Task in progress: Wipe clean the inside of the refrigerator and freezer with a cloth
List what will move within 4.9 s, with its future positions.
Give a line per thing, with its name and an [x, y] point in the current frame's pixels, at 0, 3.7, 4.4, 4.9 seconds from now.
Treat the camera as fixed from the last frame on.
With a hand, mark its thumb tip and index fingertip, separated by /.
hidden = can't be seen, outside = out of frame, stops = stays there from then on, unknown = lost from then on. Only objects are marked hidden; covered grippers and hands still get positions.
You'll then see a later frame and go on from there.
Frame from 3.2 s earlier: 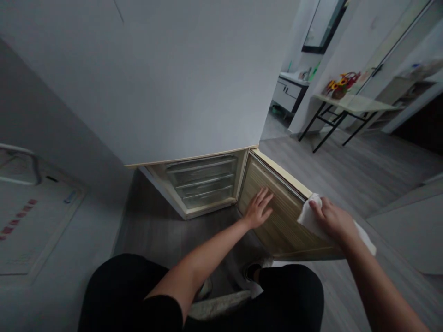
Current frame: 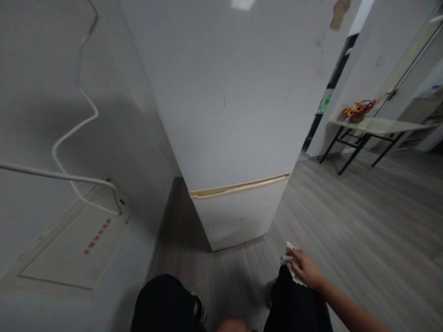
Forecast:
white cleaning cloth: [291, 263] hidden hidden [201, 251]
right hand: [290, 261]/[286, 256] outside unknown

